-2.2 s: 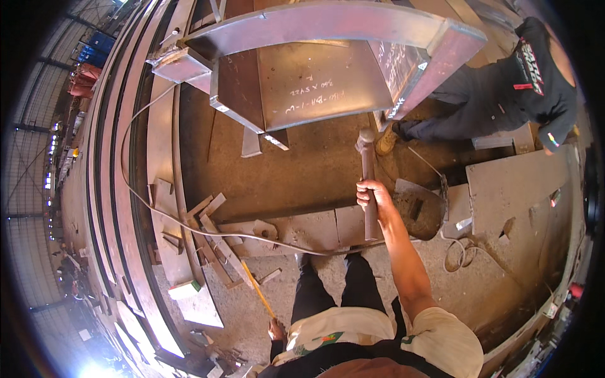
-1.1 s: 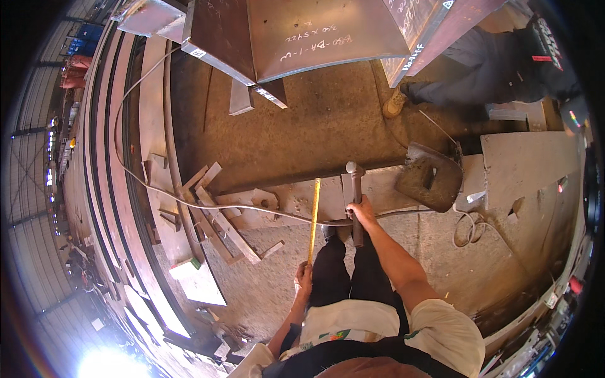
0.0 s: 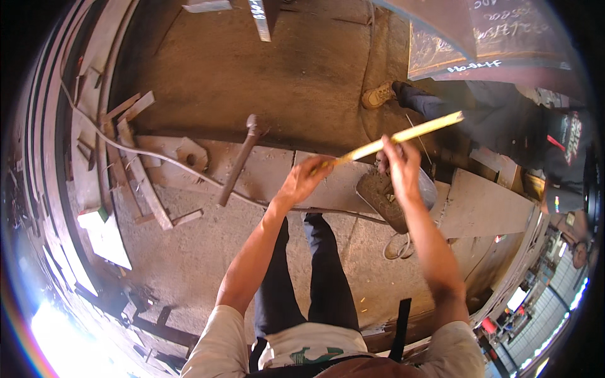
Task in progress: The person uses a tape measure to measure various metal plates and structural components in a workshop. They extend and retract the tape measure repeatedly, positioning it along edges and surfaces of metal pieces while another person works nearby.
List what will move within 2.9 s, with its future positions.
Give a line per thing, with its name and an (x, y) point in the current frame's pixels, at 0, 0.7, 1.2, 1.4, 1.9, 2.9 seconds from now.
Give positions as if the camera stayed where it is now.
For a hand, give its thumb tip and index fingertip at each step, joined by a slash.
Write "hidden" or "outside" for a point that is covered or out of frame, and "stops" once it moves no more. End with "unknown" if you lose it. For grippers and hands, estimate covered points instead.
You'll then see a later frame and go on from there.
yellow tape measure: (320, 167) (359, 91) (371, 87) (378, 85) (382, 86) (348, 234)
ball-peen hammer: (240, 159) (278, 61) stops
left hand: (327, 169)/(325, 159) (374, 87)/(369, 84) (386, 82)/(384, 78) (391, 82)/(389, 77) (393, 85)/(390, 78) (340, 217)/(342, 213)
right hand: (383, 138)/(382, 147) (416, 72)/(415, 75) (408, 131)/(409, 130) (353, 227)/(356, 220) (336, 242)/(343, 227) (341, 235)/(346, 215)

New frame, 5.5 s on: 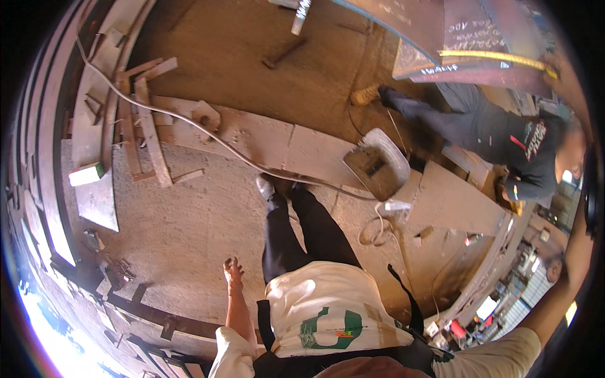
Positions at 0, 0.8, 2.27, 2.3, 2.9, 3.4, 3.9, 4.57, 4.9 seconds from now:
yellow tape measure: (551, 72) (364, 214) (387, 156) (387, 154) (367, 137) (309, 258) (308, 311) (288, 294) (311, 311)
left hand: (235, 257)/(230, 258) (222, 215)/(217, 212) (179, 189)/(178, 187) (175, 189)/(174, 186) (170, 217)/(168, 212) (199, 240)/(196, 236) (231, 222)/(223, 212) (261, 215)/(253, 205) (261, 238)/(252, 229)
right hand: (551, 85)/(547, 61) (368, 194)/(358, 200) (408, 144)/(388, 143) (408, 142)/(388, 141) (393, 128)/(372, 125) (311, 260)/(311, 256) (319, 304)/(310, 304) (290, 298)/(282, 296) (323, 307)/(316, 305)

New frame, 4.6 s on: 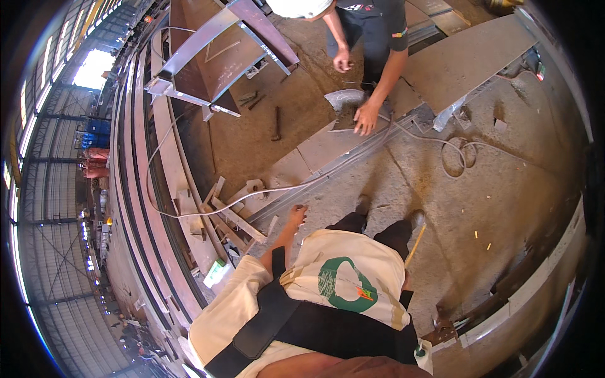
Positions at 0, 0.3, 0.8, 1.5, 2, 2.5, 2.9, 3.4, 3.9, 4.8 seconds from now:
yellow tape measure: (406, 265) (439, 265) (472, 252) (485, 206) (496, 186) (508, 164) (507, 176) (510, 191) (506, 192) (504, 200)
left hand: (308, 205)/(305, 206) (325, 223)/(321, 224) (376, 217)/(370, 218) (384, 201)/(377, 202) (411, 206)/(406, 211) (437, 242)/(432, 247) (445, 252)/(440, 254) (465, 288)/(461, 290) (449, 272)/(445, 273) (452, 276)/(449, 277)
right hand: (410, 267)/(403, 271) (447, 252)/(441, 256) (474, 236)/(470, 243) (486, 193)/(483, 197) (491, 175)/(491, 180) (500, 159)/(501, 162) (502, 175)/(502, 173) (505, 191)/(503, 189) (504, 195)/(502, 191) (502, 202)/(501, 198)

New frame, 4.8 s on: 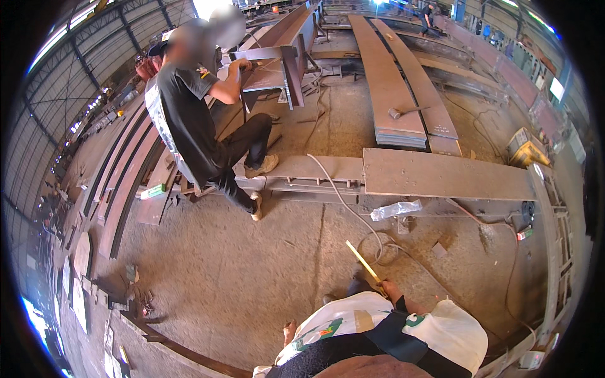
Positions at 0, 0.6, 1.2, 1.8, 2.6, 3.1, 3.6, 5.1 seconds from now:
yellow tape measure: (382, 285) (379, 282) (383, 282) (363, 260) (284, 231) (260, 259) (225, 243) (139, 217)
left hand: (295, 320)/(293, 322) (288, 316)/(286, 318) (322, 306)/(322, 306) (287, 309)/(289, 309) (277, 325)/(279, 328) (190, 334)/(194, 337) (200, 306)/(198, 307) (139, 212)/(142, 212)
right hand: (377, 284)/(381, 283) (373, 282)/(376, 281) (381, 282)/(381, 281) (365, 268)/(367, 269) (277, 233)/(283, 231) (252, 259)/(258, 260) (228, 240)/(234, 242) (150, 193)/(154, 197)

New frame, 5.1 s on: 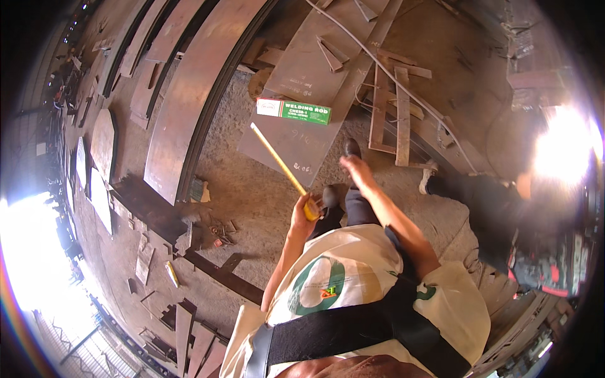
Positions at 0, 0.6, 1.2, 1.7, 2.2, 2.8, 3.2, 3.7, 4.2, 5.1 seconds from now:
yellow tape measure: (309, 210) (310, 278) (304, 273) (302, 265) (309, 265) (314, 264) (314, 245) (351, 258) (377, 272) (316, 218)
angled steel bar bracket with handle: (379, 107) (376, 101) (380, 95) (382, 99) (390, 95) (410, 79) (397, 76) (307, 137) (254, 267) (245, 366)
left hand: (305, 196)/(313, 195) (312, 269)/(312, 272) (313, 267)/(314, 266) (308, 259)/(307, 260) (319, 263)/(315, 256) (324, 261)/(319, 255) (316, 240)/(315, 246) (345, 252)/(347, 258) (366, 273)/(374, 270) (318, 233)/(323, 218)
right hand: (341, 162)/(342, 163) (371, 111)/(377, 112) (363, 98)/(368, 101) (389, 93)/(391, 104) (402, 78)/(408, 89) (413, 61)/(426, 72) (406, 64)/(409, 74) (325, 118)/(345, 115) (241, 242)/(248, 231) (240, 371)/(235, 362)

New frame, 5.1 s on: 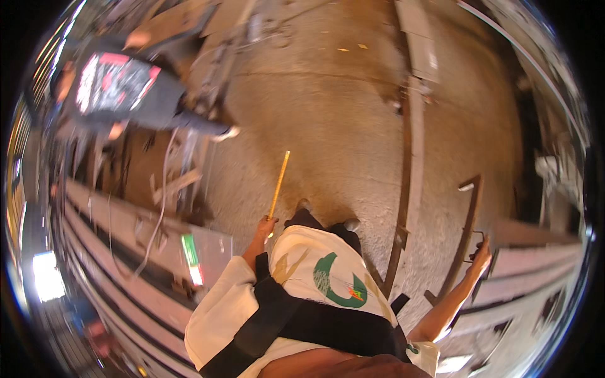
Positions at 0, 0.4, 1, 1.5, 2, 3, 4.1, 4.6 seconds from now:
yellow tape measure: (268, 226) (278, 267) (280, 282) (280, 255) (273, 254) (264, 257) (279, 181) (270, 151)
T-shaped steel bar with handle: (178, 184) (178, 184) (178, 184) (178, 184) (178, 184) (171, 182) (148, 187) (151, 190)
left hand: (277, 219)/(271, 219) (278, 258)/(274, 261) (273, 275)/(276, 280) (274, 251)/(281, 251) (265, 252)/(272, 252) (259, 252)/(265, 252) (272, 183)/(279, 182) (265, 160)/(271, 154)
right hand: (484, 236)/(476, 246) (365, 195)/(366, 190) (253, 189)/(256, 178) (192, 188)/(203, 184) (183, 199)/(186, 191) (172, 182)/(182, 176) (139, 193)/(140, 186) (149, 196)/(146, 189)

